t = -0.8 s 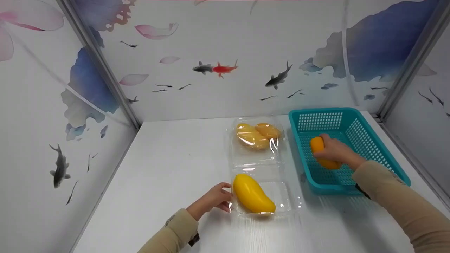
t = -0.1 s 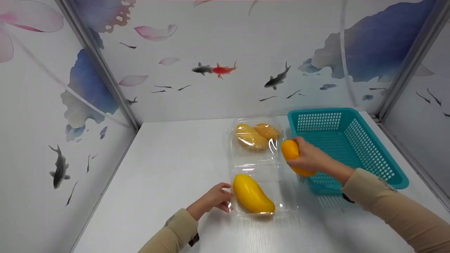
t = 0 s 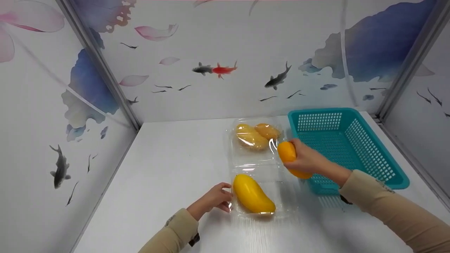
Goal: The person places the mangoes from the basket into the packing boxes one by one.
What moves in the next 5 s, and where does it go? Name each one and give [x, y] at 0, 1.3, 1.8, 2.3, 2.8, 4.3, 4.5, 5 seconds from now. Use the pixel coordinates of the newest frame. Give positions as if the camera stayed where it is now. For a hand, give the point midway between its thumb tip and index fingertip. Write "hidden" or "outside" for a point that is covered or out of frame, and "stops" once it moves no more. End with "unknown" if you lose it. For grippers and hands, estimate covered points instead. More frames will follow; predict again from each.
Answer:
small orange mango: [293, 160] [275, 190] stops
left hand: [236, 193] [236, 192] [236, 192] [233, 185] [232, 164] [231, 158] [230, 159] [228, 168]
right hand: [289, 154] [271, 185] [271, 178] [290, 166] [289, 162] [291, 156] [292, 158] [295, 168]

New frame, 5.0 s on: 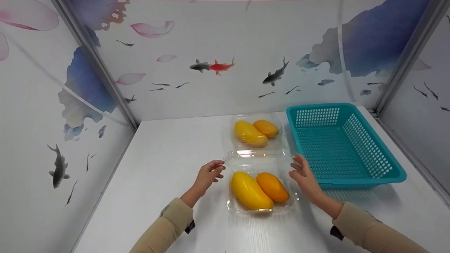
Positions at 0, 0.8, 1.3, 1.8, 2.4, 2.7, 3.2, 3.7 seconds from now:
small orange mango: [273, 188] [273, 188] [273, 188] [273, 188] [273, 188] [273, 188] [273, 185] [272, 169]
clear plastic clamshell box: [262, 188] [262, 188] [262, 188] [262, 189] [262, 188] [263, 188] [263, 186] [261, 171]
left hand: [227, 165] [229, 187] [233, 201] [237, 203] [235, 201] [239, 194] [263, 200] [264, 182]
right hand: [294, 163] [302, 192] [301, 202] [296, 201] [297, 200] [305, 185] [319, 173] [320, 174]

